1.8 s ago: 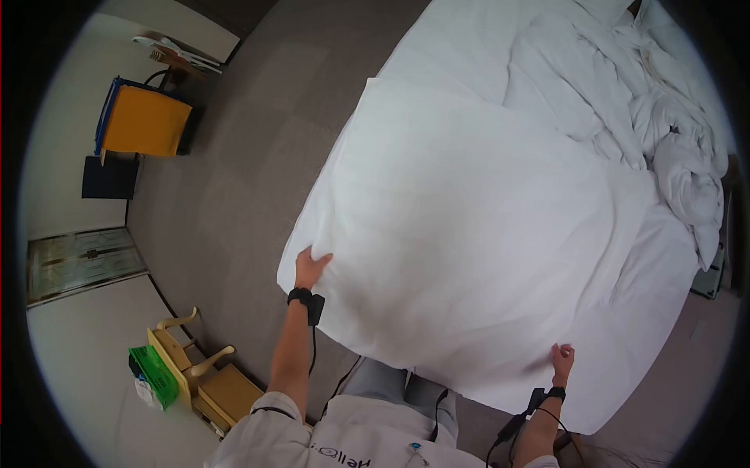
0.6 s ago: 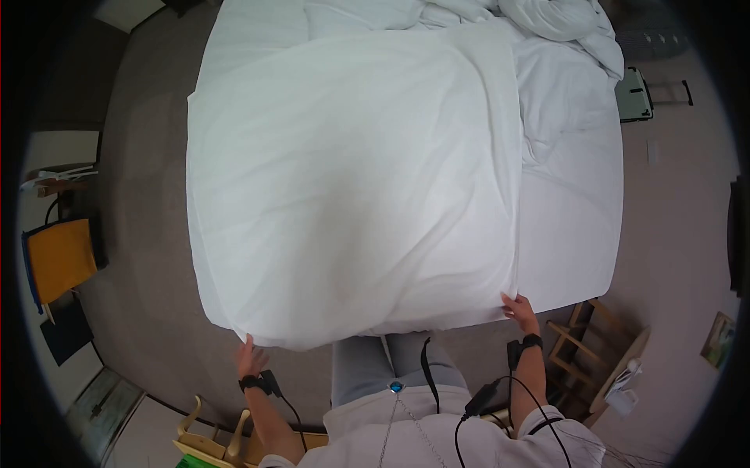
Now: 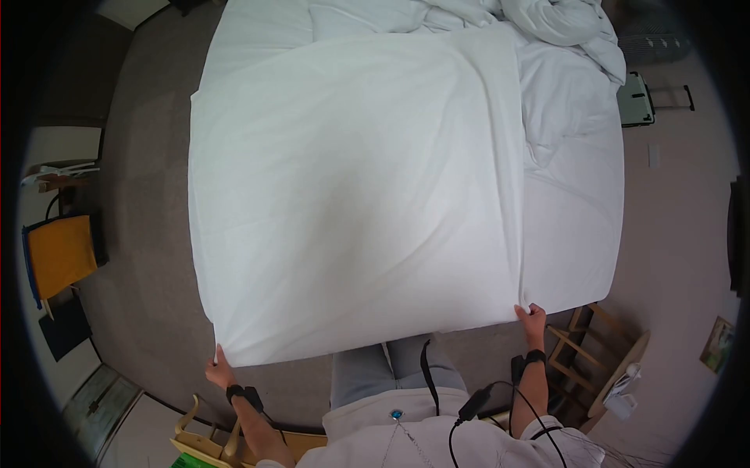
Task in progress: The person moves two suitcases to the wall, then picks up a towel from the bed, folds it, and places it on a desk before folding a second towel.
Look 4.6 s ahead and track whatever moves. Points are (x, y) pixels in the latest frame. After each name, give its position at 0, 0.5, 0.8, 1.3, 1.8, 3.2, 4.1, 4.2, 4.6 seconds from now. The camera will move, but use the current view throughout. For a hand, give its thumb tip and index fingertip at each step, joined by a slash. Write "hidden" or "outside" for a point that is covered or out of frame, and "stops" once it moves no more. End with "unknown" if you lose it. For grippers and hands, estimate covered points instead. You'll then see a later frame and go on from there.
white towel: (361, 193) (360, 188) (360, 183) (361, 179) (368, 178) (353, 164) (351, 150) (342, 124) (343, 154)
left hand: (218, 348)/(221, 365) (232, 337)/(221, 335) (353, 303)/(349, 291) (361, 306)/(365, 299) (453, 218)/(450, 211) (206, 116)/(190, 124) (194, 96)/(182, 96) (201, 101)/(183, 94) (257, 175)/(241, 150)
right hand: (519, 308)/(525, 316) (517, 312)/(522, 309) (514, 238)/(521, 232) (506, 205)/(511, 205) (504, 195)/(510, 196) (494, 44)/(505, 48) (510, 39)/(517, 44) (510, 42)/(519, 41) (489, 142)/(501, 123)

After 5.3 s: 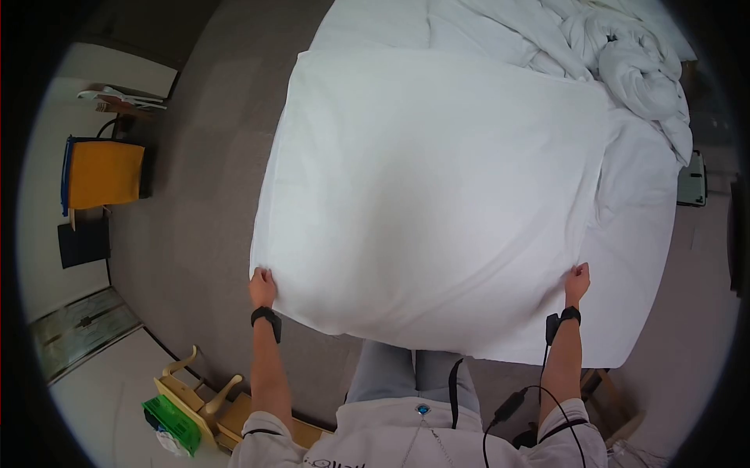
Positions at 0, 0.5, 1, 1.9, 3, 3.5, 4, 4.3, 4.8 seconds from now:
white towel: (428, 199) (429, 198) (431, 204) (433, 202) (437, 117) (445, 123) (439, 119) stops
left hand: (267, 271)/(262, 273) (268, 290)/(263, 298) (261, 301)/(260, 308) (276, 309)/(280, 313) (183, 112)/(182, 105) (279, 49)/(258, 50) (277, 160)/(265, 172) (250, 163)/(252, 167) (266, 158)/(264, 157)
right hand: (574, 265)/(576, 270) (557, 290)/(559, 295) (550, 345)/(551, 351) (548, 341)/(540, 342) (663, 163)/(655, 160) (607, 100)/(610, 102) (586, 190)/(586, 198) (599, 211)/(594, 215) (606, 201)/(598, 195)

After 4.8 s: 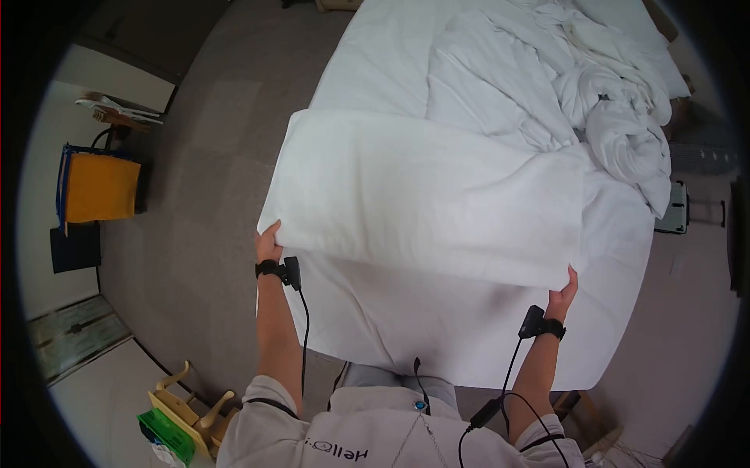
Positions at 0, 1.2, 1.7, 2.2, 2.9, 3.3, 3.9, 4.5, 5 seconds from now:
white towel: (428, 199) (391, 333) (351, 291) (356, 285) (356, 297) (360, 293) (352, 292) (434, 308) (416, 338)
left hand: (276, 220)/(272, 216) (354, 309)/(364, 293) (281, 270)/(289, 269) (286, 273)/(272, 257) (292, 273)/(284, 268) (289, 205)/(289, 195) (304, 299)/(291, 291) (425, 364)/(421, 351) (340, 278)/(367, 283)
right hand: (571, 266)/(565, 258) (437, 367)/(452, 336) (335, 368)/(319, 349) (394, 345)/(400, 326) (394, 342)/(404, 322) (392, 345)/(397, 330) (405, 348)/(408, 325) (518, 314)/(510, 289) (445, 391)/(432, 376)

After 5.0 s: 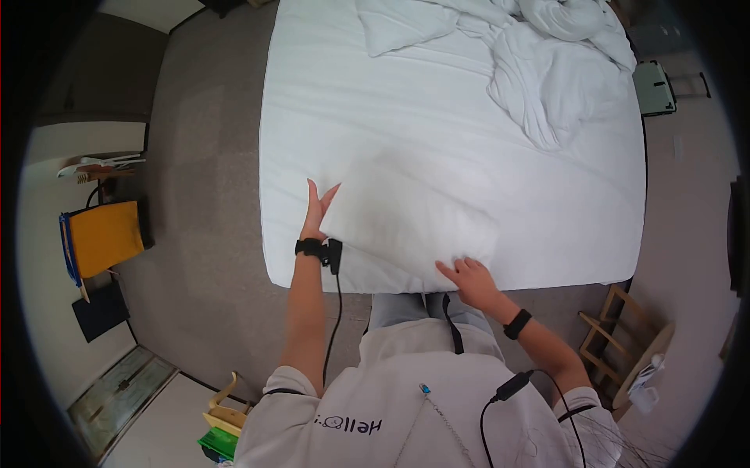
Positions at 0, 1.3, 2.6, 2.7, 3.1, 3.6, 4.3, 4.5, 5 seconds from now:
white towel: (410, 222) (439, 276) (546, 440) (552, 440) (578, 436) (585, 451) (607, 444) (614, 436) (624, 416)
left hand: (317, 181)/(349, 185) (380, 286)/(369, 263) (568, 431)/(572, 419) (574, 430)/(578, 420) (599, 424)/(600, 417) (603, 440)/(604, 435) (619, 435)/(619, 431) (625, 427)/(625, 423) (631, 405)/(636, 399)
right hand: (464, 280)/(443, 263) (505, 296)/(498, 276) (517, 465)/(520, 456) (521, 463)/(525, 455) (551, 459)/(552, 454) outside/(563, 465) (591, 462)/(593, 458) (599, 453)/(602, 450) (608, 435)/(610, 434)

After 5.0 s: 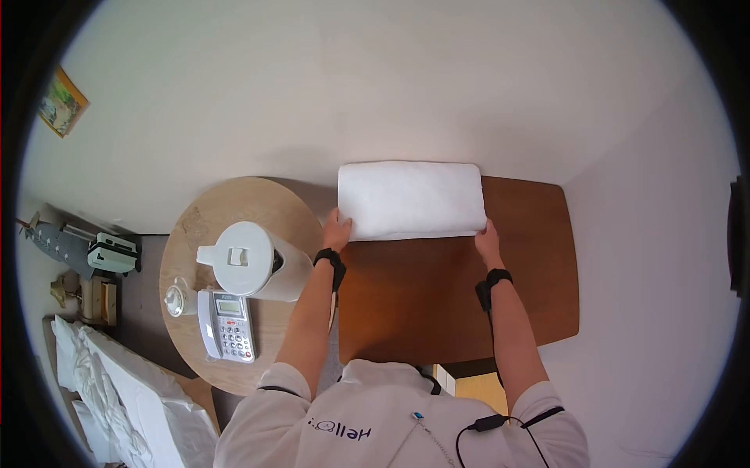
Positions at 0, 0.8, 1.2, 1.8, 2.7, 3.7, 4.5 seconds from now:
left hand: (349, 220)/(334, 206) (341, 408)/(339, 400) (313, 459)/(313, 456) outside (163, 412)/(168, 413) (86, 362)/(94, 370) (75, 375)/(78, 384)
right hand: (481, 231)/(484, 216) (415, 399)/(412, 391) (377, 432)/(379, 427) (236, 450)/(237, 447) (139, 371)/(143, 370) (90, 328)/(92, 328) (69, 348)/(70, 347)

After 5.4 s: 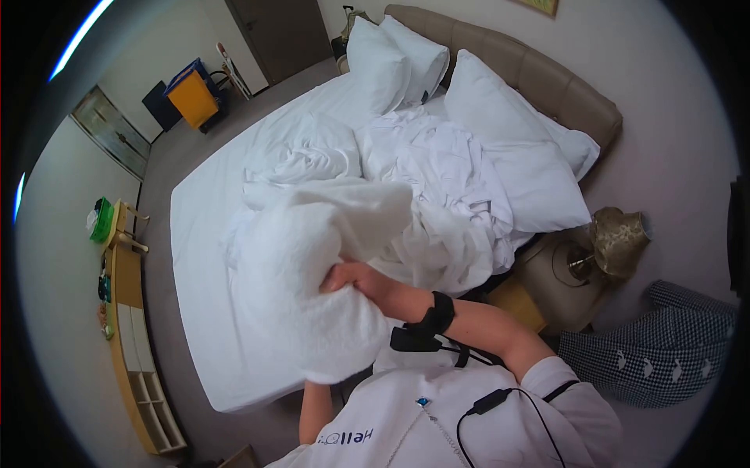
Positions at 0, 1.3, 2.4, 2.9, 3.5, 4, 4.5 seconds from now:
white towel: (311, 275) (247, 467) (161, 385) (142, 351) (129, 285) (135, 245) (150, 218)
left hand: (332, 323)/(317, 308) outside (132, 402)/(133, 393) (113, 360)/(114, 352) (104, 287)/(109, 279) (109, 240)/(116, 233) (127, 206)/(136, 200)
right hand: (328, 282)/(304, 261) outside/(240, 467) (150, 394)/(150, 385) (126, 366)/(129, 355) (111, 288)/(115, 283) (115, 245)/(120, 242) (130, 216)/(136, 216)

